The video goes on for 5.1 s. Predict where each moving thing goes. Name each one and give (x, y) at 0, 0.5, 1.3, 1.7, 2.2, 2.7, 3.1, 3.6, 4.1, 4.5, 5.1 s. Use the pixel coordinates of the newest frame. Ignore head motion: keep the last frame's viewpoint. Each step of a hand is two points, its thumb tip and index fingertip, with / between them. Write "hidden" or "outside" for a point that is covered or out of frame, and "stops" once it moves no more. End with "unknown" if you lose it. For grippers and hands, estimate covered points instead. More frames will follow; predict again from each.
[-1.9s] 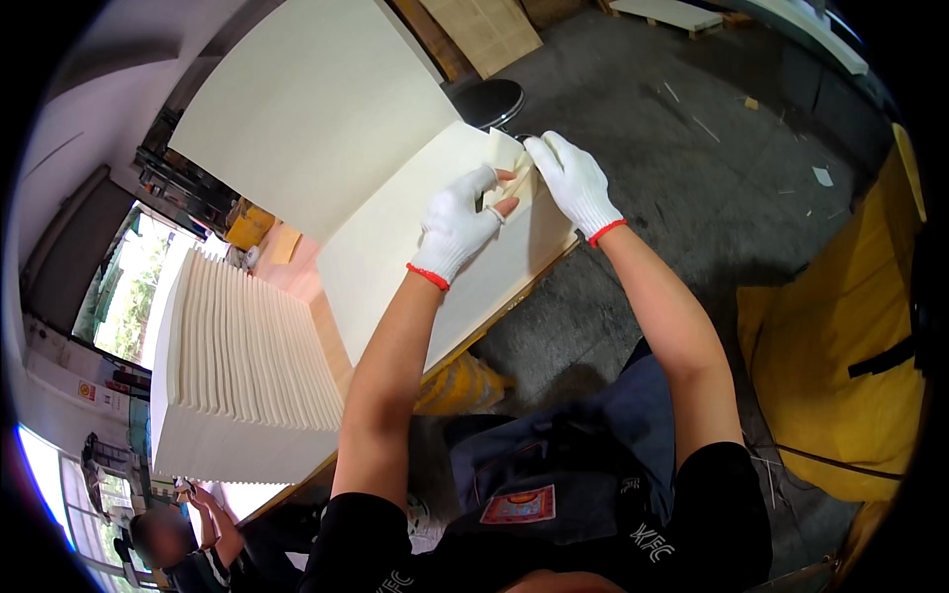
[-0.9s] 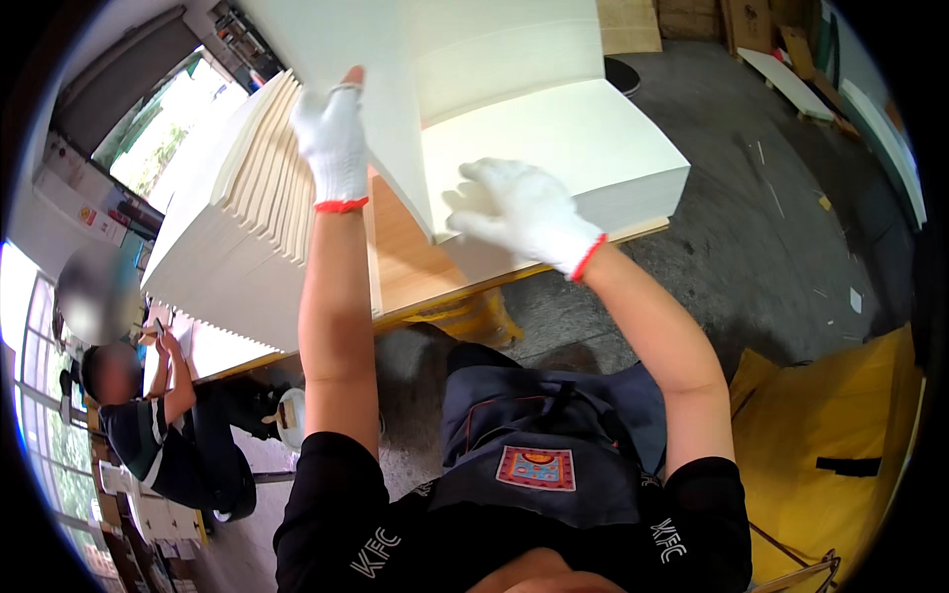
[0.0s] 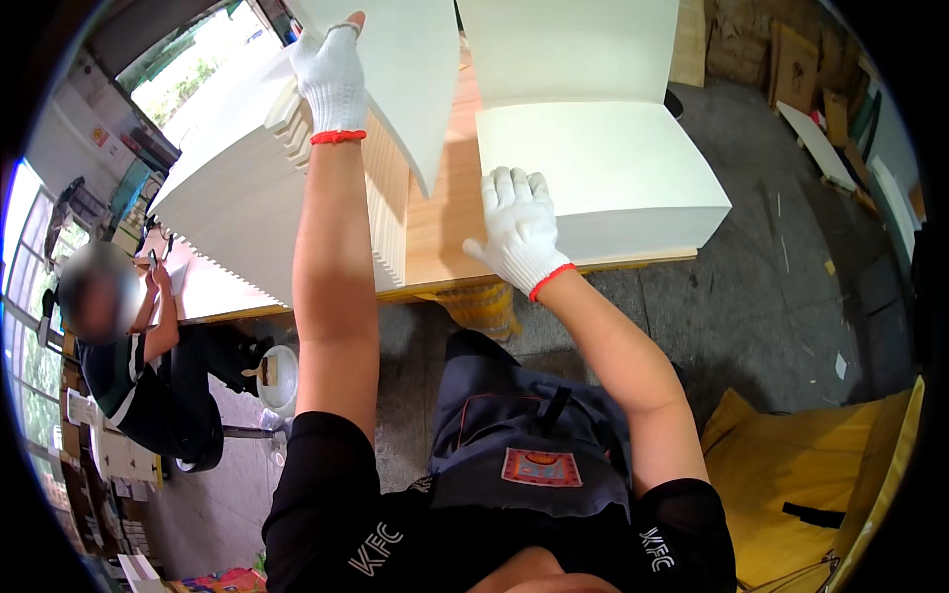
bundle of white paper sheets: (397, 67) outside (284, 13) (276, 93) (269, 103) (268, 100) (265, 104) (260, 80) stops
bundle of white paper sheets: (601, 156) (601, 156) (601, 156) (601, 156) (601, 156) (601, 156) (601, 156) (601, 156) (601, 156) (567, 152) (568, 153)
left hand: (356, 18)/(358, 12) (629, 9)/outside (153, 105)/(149, 93) (185, 183)/(186, 166) (184, 192)/(181, 174) (180, 195)/(179, 180) (181, 198)/(180, 183) (141, 211)/(125, 184) (470, 216)/(497, 206) (659, 177)/(673, 172) (685, 187)/(688, 171)
right hand: (472, 243)/(495, 175) (624, 111)/(657, 52) outside (297, 78)/(338, 65) (292, 108)/(304, 85) (293, 115)/(298, 91) (293, 119)/(296, 94) (372, 150)/(360, 97) (712, 191)/(730, 202) (700, 160)/(715, 167) (731, 163)/(716, 181)

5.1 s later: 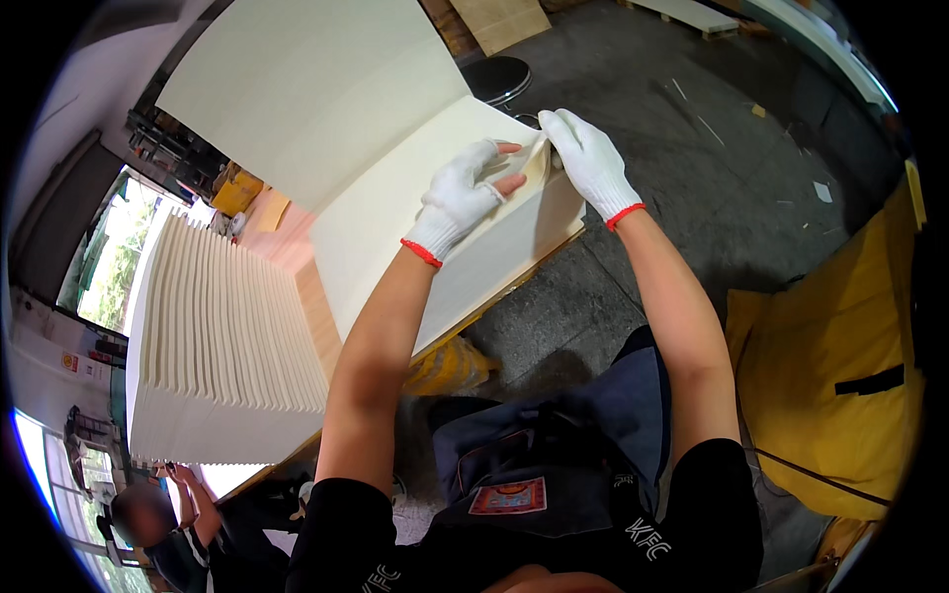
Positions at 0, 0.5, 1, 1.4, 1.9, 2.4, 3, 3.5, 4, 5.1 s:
right hand: (547, 114)/(551, 139) (546, 118)/(553, 138) (546, 117)/(555, 141) (547, 117)/(556, 137) (545, 118)/(557, 142) (547, 118)/(555, 141) (545, 120)/(556, 143) (543, 122)/(555, 138) (542, 123)/(554, 141) (539, 135)/(557, 144)

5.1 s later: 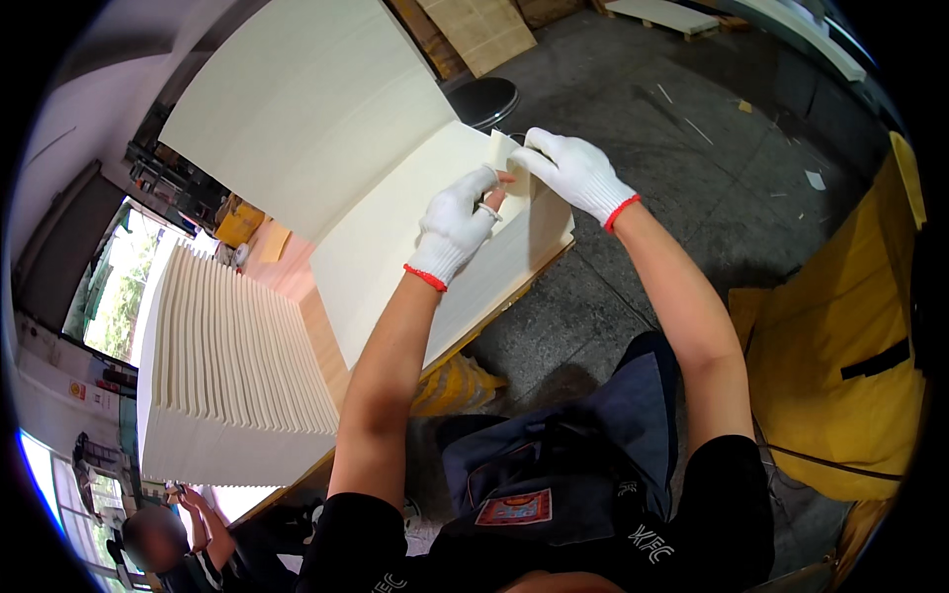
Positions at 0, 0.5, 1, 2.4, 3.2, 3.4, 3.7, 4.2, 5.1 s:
bundle of white paper sheets: (403, 234) (402, 234) (403, 233) (218, 256) (238, 99) (288, 98) (141, 246) (161, 340) (158, 352)
left hand: (495, 193)/(508, 181) (511, 204)/(502, 180) (503, 196)/(504, 180) (190, 295)/(190, 284) (271, 251)/(134, 194) (165, 356)/(95, 321) (72, 426)/(57, 398) (146, 446)/(143, 434) (150, 452)/(148, 449)
right hand: (522, 155)/(541, 161) (529, 141)/(542, 161) (530, 140)/(544, 162) (362, 377)/(351, 308) (354, 224)/(342, 153) (317, 145)/(307, 69) (108, 227)/(101, 205) (145, 362)/(159, 315) (163, 387)/(167, 366)

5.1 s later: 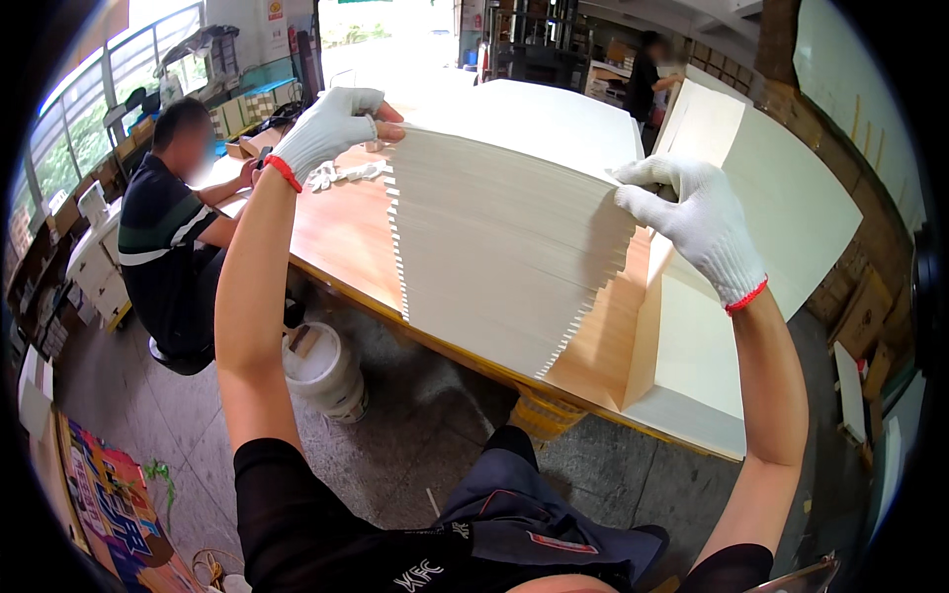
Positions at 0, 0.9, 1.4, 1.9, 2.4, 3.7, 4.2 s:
left hand: (402, 133)/(392, 125) (385, 136)/(380, 128) (575, 303)/(599, 298) (746, 393)/(754, 391) (756, 405)/(763, 396) (755, 412)/(761, 398) (760, 406)/(760, 398)
right hand: (625, 196)/(622, 187) (615, 225)/(617, 182) (757, 414)/(778, 407) (783, 395)/(782, 404) (796, 405)/(779, 410) stops

